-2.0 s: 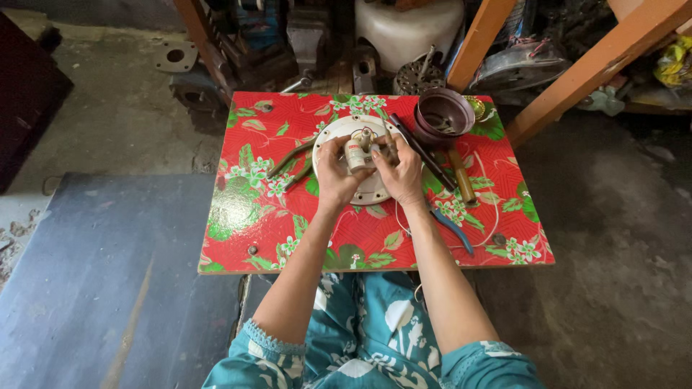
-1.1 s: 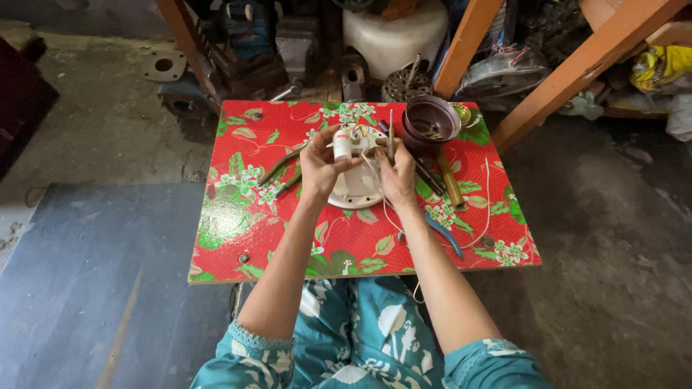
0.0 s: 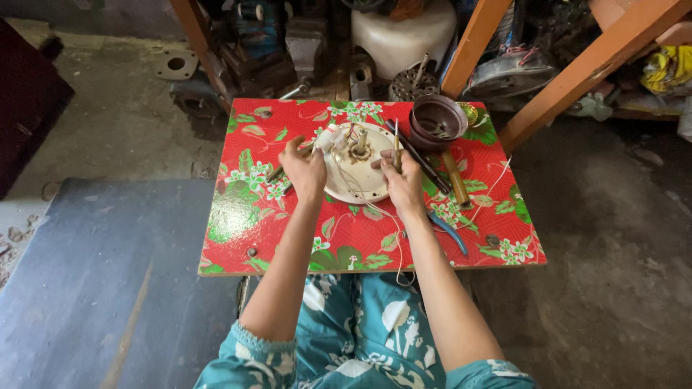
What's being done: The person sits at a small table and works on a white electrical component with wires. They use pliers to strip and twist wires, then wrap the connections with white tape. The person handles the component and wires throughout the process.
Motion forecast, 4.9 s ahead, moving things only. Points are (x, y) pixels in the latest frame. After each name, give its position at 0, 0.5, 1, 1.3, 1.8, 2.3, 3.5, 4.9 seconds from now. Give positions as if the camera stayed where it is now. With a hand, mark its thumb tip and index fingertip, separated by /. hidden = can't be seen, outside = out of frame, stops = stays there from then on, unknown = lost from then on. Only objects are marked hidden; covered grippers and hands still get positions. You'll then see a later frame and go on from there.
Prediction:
white capacitor with wired terminal block: (328, 138) (336, 134) (336, 134) (336, 134) (336, 134) (336, 134) (342, 136) (341, 124)
screwdriver with olive handle: (397, 149) (383, 154) (384, 148) (388, 148) (387, 150) stops
long white wire: (391, 219) (393, 227) (354, 212) (354, 217) (349, 232) (348, 182) (362, 245) (336, 241)
left hand: (318, 149)/(302, 137) (335, 173)/(325, 150) (308, 145)/(303, 137) (323, 155)/(303, 141) (373, 200)/(358, 202) (282, 107)/(280, 139) (329, 127)/(323, 117) (337, 135)/(329, 114)

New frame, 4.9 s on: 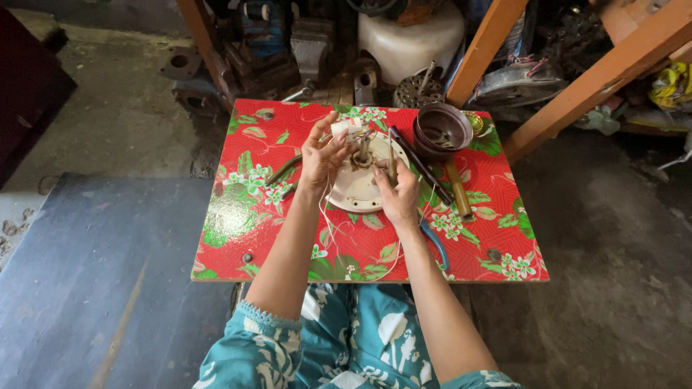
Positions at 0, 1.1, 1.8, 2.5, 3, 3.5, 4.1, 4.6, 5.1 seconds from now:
white capacitor with wired terminal block: (346, 129) (350, 137) (351, 142) (338, 142) (337, 143) (344, 143) stops
screwdriver with olive handle: (391, 160) (389, 116) (397, 122) (375, 150) (378, 159) (383, 150) (382, 144) (378, 144) (375, 137)
long white wire: (337, 246) (347, 252) (350, 255) (351, 262) (360, 281) (364, 284) stops
left hand: (341, 138)/(334, 116) (347, 134)/(348, 125) (357, 145)/(353, 129) (349, 148)/(343, 127) (348, 151)/(340, 134) (356, 152)/(355, 132) (349, 151)/(352, 137) stops
right hand: (377, 169)/(379, 167) (375, 129)/(373, 124) (375, 132)/(384, 130) (376, 166)/(377, 132) (375, 165)/(382, 154) (379, 151)/(388, 143) (372, 140)/(385, 137) (363, 138)/(379, 136) (356, 126)/(377, 131)

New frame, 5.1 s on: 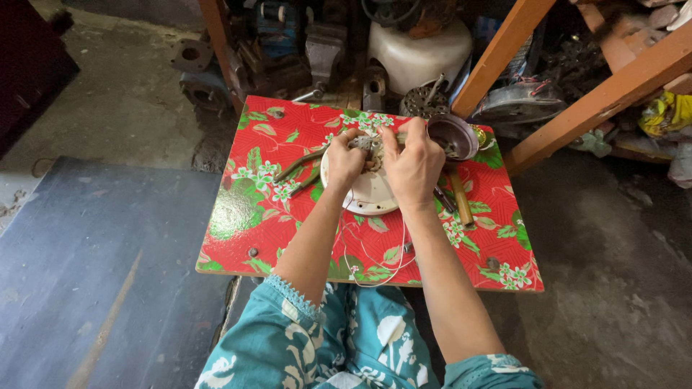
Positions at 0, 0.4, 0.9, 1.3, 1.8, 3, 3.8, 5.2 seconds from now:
screwdriver with olive handle: (399, 138) (391, 139) (399, 141) (388, 140) (399, 141) (384, 148) (396, 146) (384, 140)
right hand: (381, 126)/(401, 132) (383, 141)/(394, 136) (385, 137)/(404, 127) (383, 143)/(389, 139) (387, 137)/(405, 139) (384, 152)/(388, 146) (393, 150)/(401, 144) (380, 149)/(393, 144)

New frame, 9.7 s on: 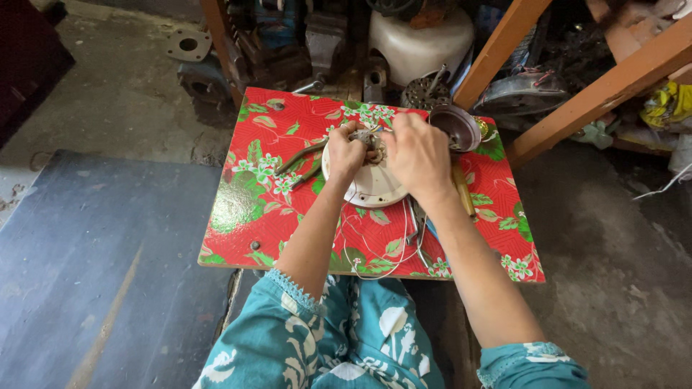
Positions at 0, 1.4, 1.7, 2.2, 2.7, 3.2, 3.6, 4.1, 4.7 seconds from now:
screwdriver with olive handle: (386, 132) (382, 133) (396, 134) (395, 137) (420, 113) (375, 122) (398, 119) (419, 107) (410, 127)
right hand: (380, 133)/(397, 131) (383, 139)/(387, 133) (378, 130)/(402, 115) (388, 143)/(394, 132) (408, 117)/(406, 113) (370, 126)/(380, 124) (384, 120)/(382, 123) (407, 107)/(405, 101) (394, 122)/(408, 119)

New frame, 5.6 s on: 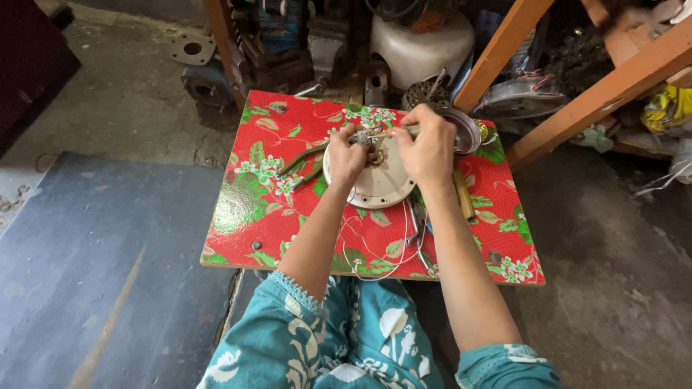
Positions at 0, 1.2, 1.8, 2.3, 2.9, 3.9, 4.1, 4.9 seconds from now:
screwdriver with olive handle: (407, 131) (405, 137) (404, 152) (394, 159) (400, 150) (408, 152) stops
right hand: (393, 127)/(406, 124) (391, 131)/(403, 132) (395, 139)/(402, 141) (389, 151)/(394, 152) (392, 141)/(395, 142) (395, 134)/(403, 150) stops

